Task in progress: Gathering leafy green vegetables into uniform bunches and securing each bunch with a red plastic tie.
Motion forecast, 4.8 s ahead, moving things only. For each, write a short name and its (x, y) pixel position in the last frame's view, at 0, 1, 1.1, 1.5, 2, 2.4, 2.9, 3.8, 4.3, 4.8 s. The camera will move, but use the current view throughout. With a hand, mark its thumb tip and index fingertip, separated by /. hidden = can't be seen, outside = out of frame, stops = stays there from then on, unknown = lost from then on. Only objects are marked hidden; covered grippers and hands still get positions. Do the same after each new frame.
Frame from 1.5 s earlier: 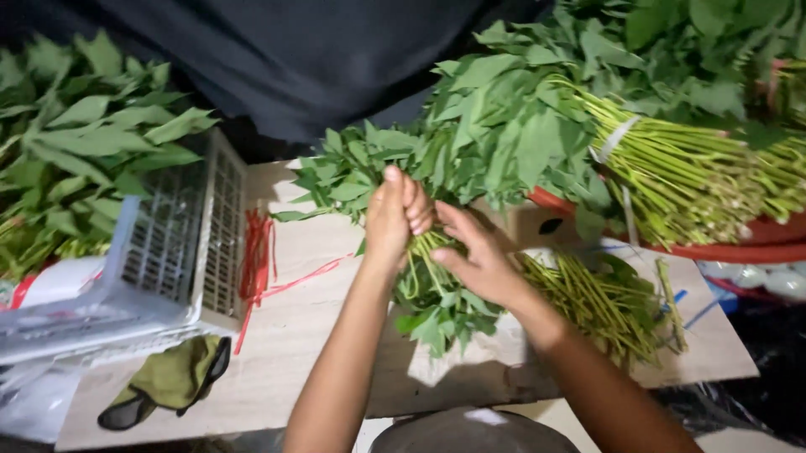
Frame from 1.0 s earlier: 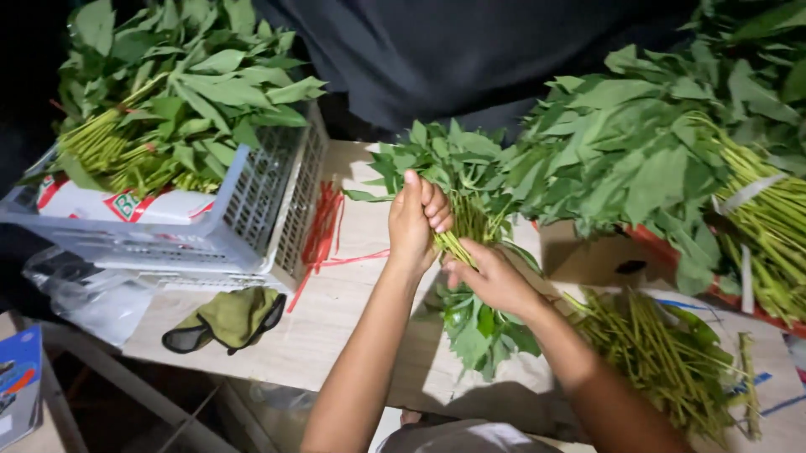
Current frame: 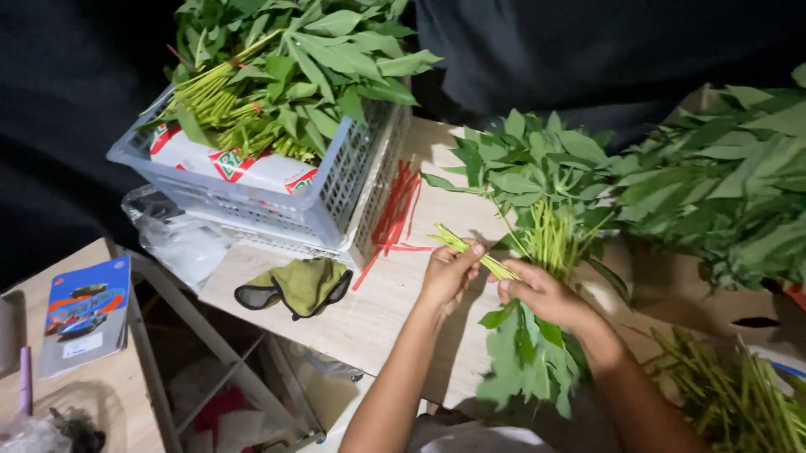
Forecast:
small bunch of cassava leaves: (521, 325) (518, 328) (518, 328) (518, 324) (525, 320) (544, 327) (542, 328) stops
pile of red plastic ties: (395, 211) (395, 211) (395, 211) (395, 211) (395, 211) (400, 202) (421, 209) (418, 204) (411, 218) (410, 211)
left hand: (482, 248)/(479, 251) (486, 282)/(483, 274) (483, 281)/(479, 271) (489, 277)/(487, 261) (500, 275)/(498, 264) (405, 237)/(402, 235) (425, 254)/(416, 231) (435, 229)/(425, 235) (391, 207)/(390, 207) (445, 235)/(436, 232)
right hand: (496, 279)/(490, 280) (490, 272)/(487, 281) (491, 271)/(494, 285) (482, 265)/(487, 276) (500, 286)/(494, 284) (520, 281)/(517, 284) (520, 283)/(516, 286) (527, 287)/(521, 291) (517, 281)/(511, 289) (521, 283)/(516, 289)

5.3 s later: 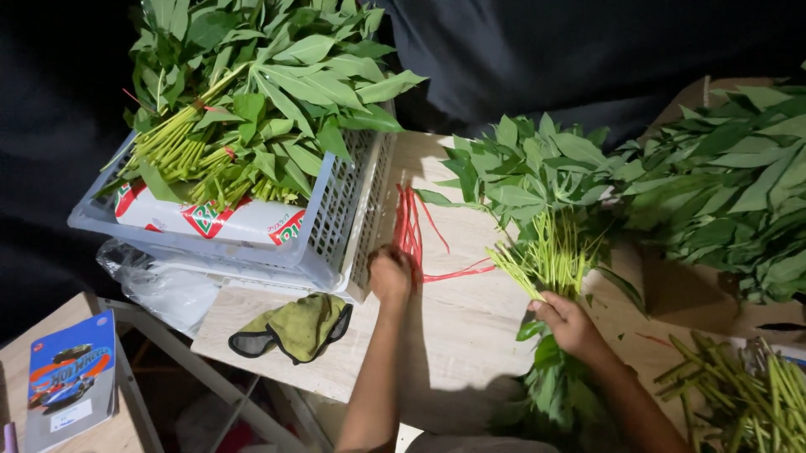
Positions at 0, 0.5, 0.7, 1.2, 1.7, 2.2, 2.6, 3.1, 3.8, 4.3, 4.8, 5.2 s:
small bunch of cassava leaves: (554, 347) (533, 340) (534, 343) (532, 343) (535, 344) (527, 344) (527, 350) (519, 353) (531, 344) (523, 349) (521, 349) (494, 332)
red plastic tie: hidden hidden hidden hidden hidden hidden hidden hidden hidden (410, 233) (431, 250) (473, 259)
left hand: (402, 256)/(395, 255) (392, 243)/(387, 247) (412, 253)/(403, 251) (394, 236)/(396, 244) (410, 252)/(400, 253) (389, 244)/(392, 247) (405, 243)/(405, 248) (416, 273)/(418, 276) (405, 242)/(400, 245) (382, 237)/(394, 235) (419, 255)/(422, 263) (454, 266)/(459, 274)
right hand: (535, 306)/(530, 308) (515, 300)/(508, 305) (514, 300)/(508, 304) (514, 300)/(507, 306) (516, 302)/(511, 310) (506, 301)/(500, 309) (507, 304)/(500, 312) (498, 306)/(491, 312) (514, 300)/(509, 305) (503, 305)/(494, 307) (523, 276)/(512, 275) (497, 258)/(486, 261)

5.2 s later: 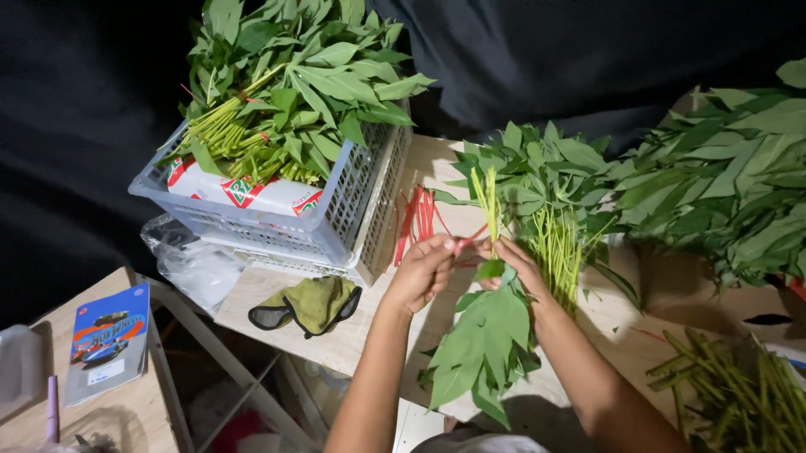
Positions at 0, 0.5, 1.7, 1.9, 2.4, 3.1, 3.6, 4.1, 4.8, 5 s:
small bunch of cassava leaves: (491, 312) (522, 333) (522, 334) (522, 334) (531, 339) (539, 339) (558, 331) (578, 335) (567, 324) (555, 320)
red plastic tie: (466, 264) (466, 264) (466, 264) (466, 264) (468, 261) (499, 269) (511, 268) (517, 271) (522, 264) (518, 256)
pile of red plastic ties: (417, 219) (424, 218) (422, 215) (423, 224) (419, 225) (419, 225) (419, 225) (419, 225) (419, 218) (429, 208)
red plastic tie: (471, 238) (444, 223) hidden hidden hidden hidden hidden hidden hidden hidden
left hand: (453, 241)/(457, 249) (417, 252)/(399, 232) (431, 232)/(434, 232) (410, 215)/(406, 219) (442, 263)/(434, 266) (501, 268)/(503, 272) (492, 285)/(498, 289) (483, 293)/(477, 278) (429, 252)/(431, 234) (470, 237)/(479, 235)
right hand: (496, 244)/(486, 246) (534, 273)/(525, 272) (528, 271)/(518, 272) (529, 271)/(520, 273) (525, 275)/(517, 275) (527, 270)/(528, 258) (535, 275)/(521, 269) (556, 274)/(540, 258) (546, 263)/(535, 262) (536, 259)/(523, 258)

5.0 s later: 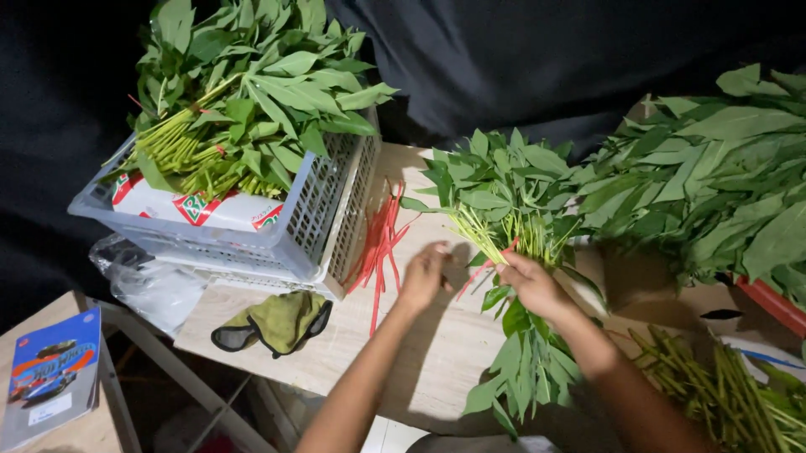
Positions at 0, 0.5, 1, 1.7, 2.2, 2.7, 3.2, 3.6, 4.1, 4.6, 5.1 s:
small bunch of cassava leaves: (524, 330) (517, 337) (525, 344) (528, 328) (534, 345) (540, 330) (522, 328) (518, 332) (507, 332) (486, 337) (473, 341)
red plastic tie: (486, 267) (492, 256) (476, 284) (489, 271) (479, 293) (500, 284) (490, 279) (487, 275) (479, 276) (462, 277) (456, 282)
left hand: (438, 249)/(448, 246) (477, 279)/(473, 284) (460, 266)/(471, 263) (482, 284)/(487, 293) (476, 255)/(484, 258) (496, 304)/(499, 303) (485, 290)/(487, 286) (449, 271)/(460, 276) (476, 287)/(480, 302) (457, 272)/(454, 279) (457, 284)/(456, 285)
right hand: (503, 269)/(491, 268) (489, 277)/(474, 269) (476, 297)/(474, 313) (494, 273)/(486, 284) (483, 300)/(464, 302) (509, 288)/(496, 289) (492, 274)/(481, 278) (497, 274)/(493, 273) (482, 280)/(469, 276) (460, 288)/(458, 280) (458, 292)/(457, 280)

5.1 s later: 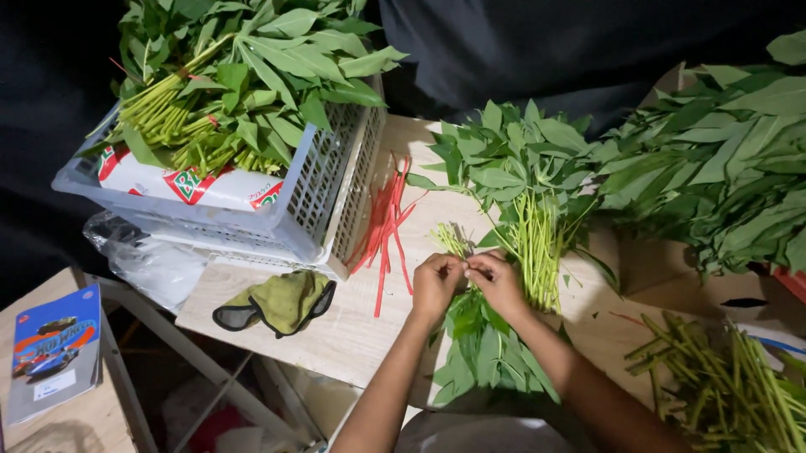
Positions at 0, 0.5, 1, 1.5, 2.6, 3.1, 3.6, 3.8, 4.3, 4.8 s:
left hand: (467, 267)/(465, 268) (466, 269)/(458, 263) (468, 273)/(466, 263) (474, 278)/(467, 250) (469, 270)/(466, 255) (465, 263)/(464, 259) stops
right hand: (466, 274)/(465, 262) (473, 265)/(470, 259) (477, 263)/(475, 257) (477, 261)/(478, 260) (474, 269)/(474, 264) (469, 272)/(468, 256) (480, 283)/(472, 278) (477, 282)/(472, 274) (472, 270)/(471, 262) (486, 264)/(485, 262)

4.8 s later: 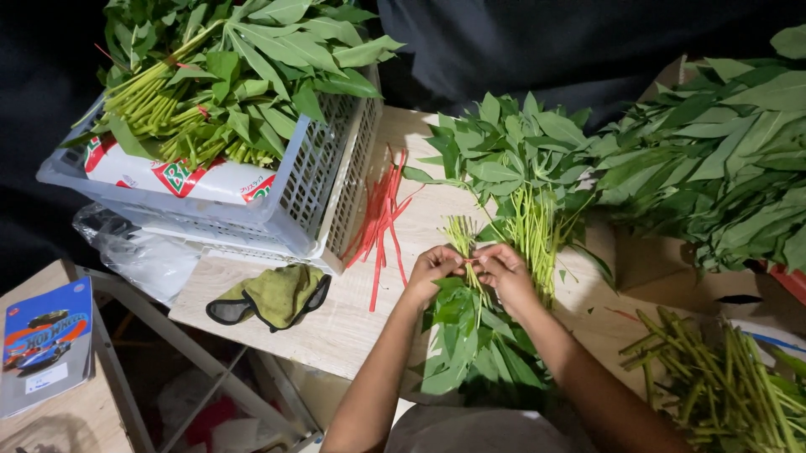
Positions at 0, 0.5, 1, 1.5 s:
left hand: (461, 259)/(462, 259) (447, 255)/(445, 256) (450, 258)/(448, 254) (463, 273)/(469, 266)
right hand: (483, 259)/(482, 256) (492, 255)/(498, 254) (494, 254)/(498, 254) (484, 255)/(486, 253)

